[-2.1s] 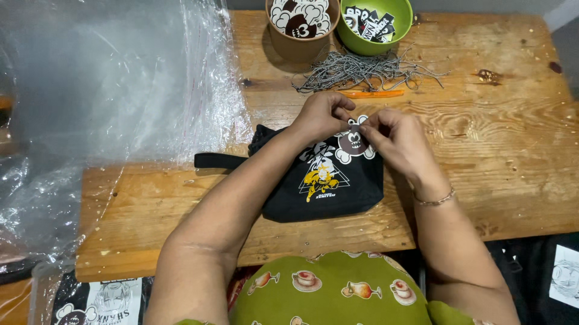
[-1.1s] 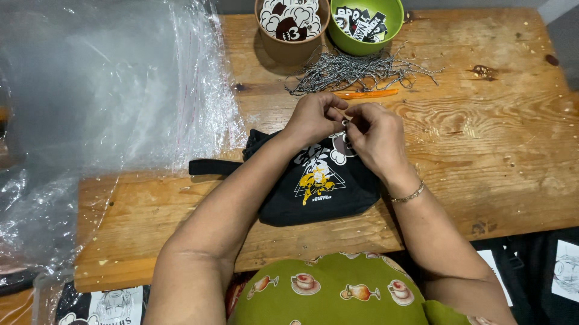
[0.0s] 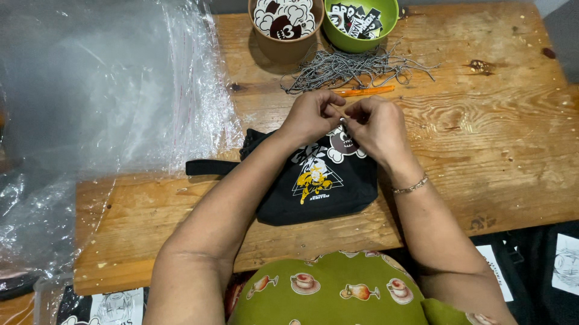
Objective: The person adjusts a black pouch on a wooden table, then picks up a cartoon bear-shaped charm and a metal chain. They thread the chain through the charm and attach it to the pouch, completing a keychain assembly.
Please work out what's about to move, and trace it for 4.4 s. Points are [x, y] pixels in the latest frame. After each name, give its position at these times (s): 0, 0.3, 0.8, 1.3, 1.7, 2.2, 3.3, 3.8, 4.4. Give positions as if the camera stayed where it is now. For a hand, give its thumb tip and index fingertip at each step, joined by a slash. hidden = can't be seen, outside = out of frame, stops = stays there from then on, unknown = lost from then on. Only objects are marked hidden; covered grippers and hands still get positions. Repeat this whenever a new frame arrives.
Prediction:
metal ball chain: [344, 120] [343, 121] hidden hidden hidden [352, 130] [351, 128] [356, 131] [360, 120]
left hand: [337, 119]/[344, 105] [337, 118]/[344, 105] [338, 120]/[342, 113] [338, 118]/[341, 111] [340, 118]/[344, 115] [347, 121]/[348, 113] [341, 126]/[350, 123] [348, 119]/[352, 116] [353, 121]/[352, 117]
right hand: [348, 120]/[346, 112] [346, 125]/[348, 120] [348, 127]/[351, 124] [348, 132]/[353, 128] [345, 141]/[347, 137] [355, 135]/[359, 131] [362, 130]/[366, 130] [362, 135]/[366, 130] [363, 122]/[367, 121]

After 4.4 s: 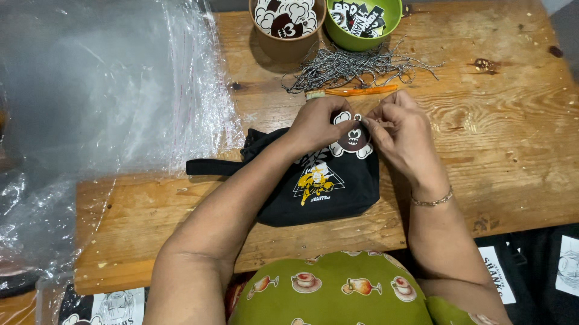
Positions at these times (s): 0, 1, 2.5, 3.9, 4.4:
metal ball chain: [362, 120] hidden [352, 115] [357, 109] hidden
left hand: [355, 121]/[354, 117] [354, 130]/[354, 119] [348, 107]/[346, 120] [349, 118]/[354, 114] [351, 121]/[352, 116]
right hand: [366, 122]/[369, 121] [360, 124]/[367, 122] [354, 118]/[356, 111] [358, 109]/[365, 107] [361, 112]/[368, 113]

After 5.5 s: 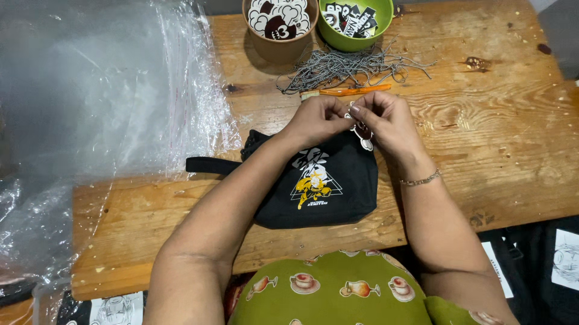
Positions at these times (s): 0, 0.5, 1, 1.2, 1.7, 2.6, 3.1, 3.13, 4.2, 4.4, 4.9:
metal ball chain: hidden [372, 105] [360, 114] [359, 113] [358, 115] hidden hidden hidden hidden hidden hidden
left hand: [352, 123]/[349, 119] [343, 121]/[342, 117] [347, 124]/[345, 120] [348, 125]/[345, 121] [350, 125]/[346, 121] [342, 129]/[345, 101] [346, 117]/[351, 115] [346, 116]/[351, 114] [353, 112]/[359, 104] [353, 113]/[359, 105] [355, 119]/[364, 107]
right hand: [349, 113]/[352, 111] [376, 103]/[372, 101] [358, 118]/[359, 107] [357, 117]/[357, 110] [362, 117]/[363, 116] [374, 107]/[376, 108] [367, 109]/[369, 109] [367, 109]/[369, 109] [361, 109]/[364, 113] [361, 109]/[365, 115] [363, 110]/[369, 117]

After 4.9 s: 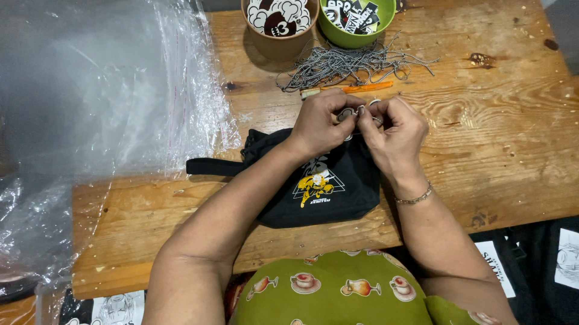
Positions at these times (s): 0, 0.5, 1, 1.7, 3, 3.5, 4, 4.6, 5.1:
black printed pouch with strap: [316, 181] [316, 181] [316, 181] [316, 181] [316, 181] [316, 181] [316, 181] [316, 181] [328, 189]
brown and white cartoon charm: [355, 121] [355, 122] [359, 123] [355, 129] [358, 134] [357, 151] [360, 159] [363, 168] [359, 166]
metal ball chain: hidden hidden hidden [365, 119] [361, 116] [355, 119] [355, 123] [378, 156] [379, 158]
left hand: [356, 117]/[366, 105] [356, 118]/[365, 97] [355, 116]/[368, 88] [361, 119]/[363, 116] [364, 109]/[365, 98] [358, 127]/[353, 70] [352, 131]/[347, 69] [370, 155]/[364, 88] [363, 129]/[350, 120]
right hand: [364, 109]/[370, 116] [364, 107]/[370, 116] [356, 110]/[371, 81] [359, 124]/[365, 107] [357, 121]/[363, 101] [356, 122]/[357, 112] [350, 124]/[355, 123] [372, 114]/[373, 113] [370, 133]/[368, 131]

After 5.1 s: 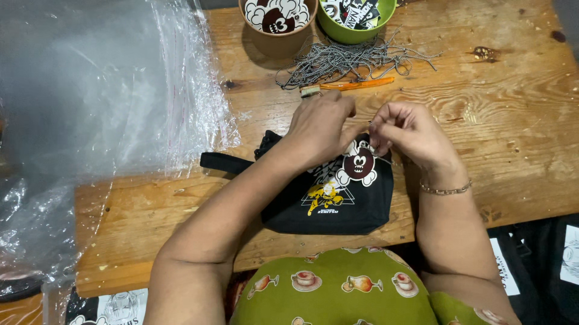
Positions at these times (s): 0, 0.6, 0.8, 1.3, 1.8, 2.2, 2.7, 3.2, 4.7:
black printed pouch with strap: [327, 188] [322, 180] [319, 171] [324, 172] [325, 170] stops
brown and white cartoon charm: [359, 163] [356, 165] [353, 161] [353, 157] [350, 155] [348, 150] stops
metal ball chain: [380, 155] [367, 150] [358, 147] [359, 138] [359, 140] [358, 139] [348, 126] [354, 127] [341, 103]
left hand: [364, 127]/[351, 117] [336, 135]/[330, 124] [325, 123]/[324, 110] [350, 113]/[346, 104] [339, 105]/[339, 110] [339, 109]/[336, 117] [338, 96]/[329, 100] [338, 94]/[333, 104] [336, 98]/[334, 105]
right hand: [371, 130]/[369, 128] [368, 145]/[364, 145] [359, 143]/[356, 141] [356, 124]/[354, 123] [357, 117]/[357, 116] [356, 114]/[356, 114] [353, 116]/[350, 114] [350, 109]/[349, 107] [343, 106]/[346, 106]

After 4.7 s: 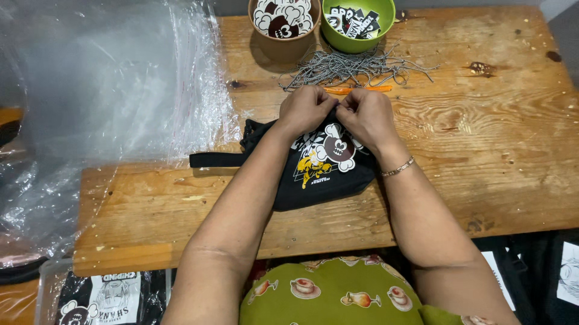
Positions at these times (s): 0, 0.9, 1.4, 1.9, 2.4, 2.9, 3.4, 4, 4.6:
left hand: [333, 102]/[332, 109] [333, 100]/[332, 105] [333, 100]/[334, 101] [334, 100]/[336, 98] [329, 104]/[334, 103] [331, 106]/[332, 106] [331, 108]/[332, 104] [333, 105]/[337, 98] [334, 101]/[338, 90]

